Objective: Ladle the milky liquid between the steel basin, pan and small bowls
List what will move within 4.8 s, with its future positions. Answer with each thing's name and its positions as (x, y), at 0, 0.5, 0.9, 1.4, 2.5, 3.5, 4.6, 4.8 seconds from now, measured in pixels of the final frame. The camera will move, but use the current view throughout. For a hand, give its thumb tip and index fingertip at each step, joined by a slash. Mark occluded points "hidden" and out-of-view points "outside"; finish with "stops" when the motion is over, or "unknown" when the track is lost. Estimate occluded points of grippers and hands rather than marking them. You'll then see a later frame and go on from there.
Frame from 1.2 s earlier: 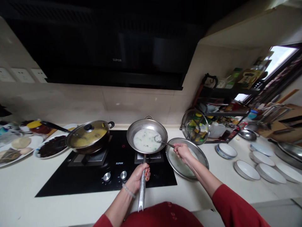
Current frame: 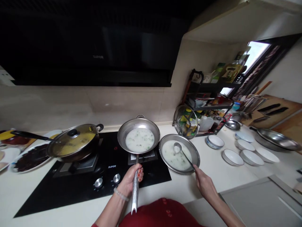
steel ladle: (184, 156) (191, 160) (164, 142) (155, 141) (160, 141) (196, 150) (155, 139) (156, 141)
right hand: (198, 174)/(192, 165) (203, 171)/(201, 167) (176, 150)/(172, 147) (163, 144)/(159, 144) (173, 148)/(170, 145) (207, 171)/(203, 162) (164, 143)/(160, 142) (165, 144)/(163, 143)

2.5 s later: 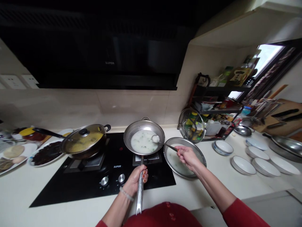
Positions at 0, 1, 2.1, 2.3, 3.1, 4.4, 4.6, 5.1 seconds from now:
steel ladle: (165, 144) (202, 154) (159, 142) (160, 143) (183, 150) (162, 144) (160, 141) (159, 145)
right hand: (178, 151)/(175, 148) (214, 177)/(210, 168) (168, 145)/(165, 144) (170, 147)/(168, 146) (197, 161)/(194, 156) (172, 152)/(168, 149) (167, 150)/(163, 147) (168, 149)/(166, 149)

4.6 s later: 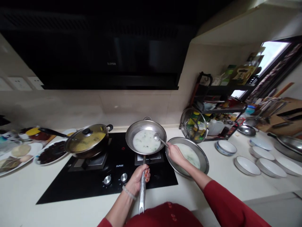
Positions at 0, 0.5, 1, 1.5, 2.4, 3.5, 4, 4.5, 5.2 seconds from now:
steel ladle: (162, 141) (161, 144) (163, 145) (186, 150) (193, 153) (164, 143) (169, 144) (192, 158) (175, 145)
right hand: (169, 150)/(164, 147) (170, 149)/(168, 148) (175, 151)/(173, 148) (200, 160)/(197, 156) (206, 168)/(204, 163) (172, 147)/(169, 146) (182, 151)/(180, 147) (205, 172)/(200, 166) (189, 158)/(185, 154)

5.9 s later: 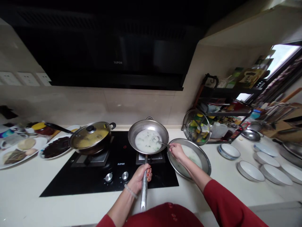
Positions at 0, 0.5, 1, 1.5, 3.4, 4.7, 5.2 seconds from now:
steel ladle: (162, 143) (164, 144) (177, 146) (201, 171) (156, 143) (168, 143) (176, 149)
long-handled steel pan: (148, 137) (148, 138) (148, 138) (148, 138) (151, 142) stops
left hand: (151, 165)/(148, 170) (151, 165)/(148, 170) (151, 165)/(148, 169) (150, 164)/(148, 167) (151, 177)/(146, 176) stops
right hand: (169, 146)/(167, 145) (173, 149)/(172, 147) (193, 158)/(190, 152) (216, 185)/(210, 181) (171, 152)/(163, 146) (182, 153)/(174, 148) unknown

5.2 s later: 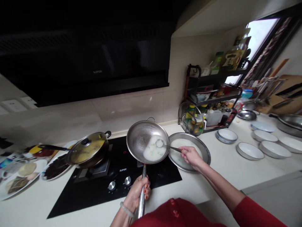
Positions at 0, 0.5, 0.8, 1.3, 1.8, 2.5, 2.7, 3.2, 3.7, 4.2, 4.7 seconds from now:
steel ladle: (172, 145) (182, 149) (195, 156) (200, 153) (171, 150) (174, 152) (182, 152) (200, 154) (198, 155) (169, 148) (170, 152)

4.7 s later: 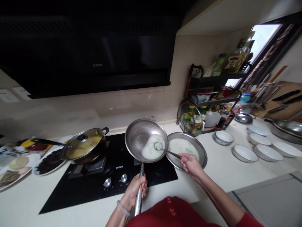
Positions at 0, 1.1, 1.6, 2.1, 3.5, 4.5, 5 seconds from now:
steel ladle: (168, 151) (197, 152) (196, 155) (171, 145) (178, 151) (192, 155) (168, 146)
right hand: (180, 157)/(178, 155) (212, 169)/(207, 162) (209, 168)/(205, 164) (181, 159)/(176, 152) (193, 160)/(191, 156) (206, 168)/(203, 164) (179, 157)/(174, 152)

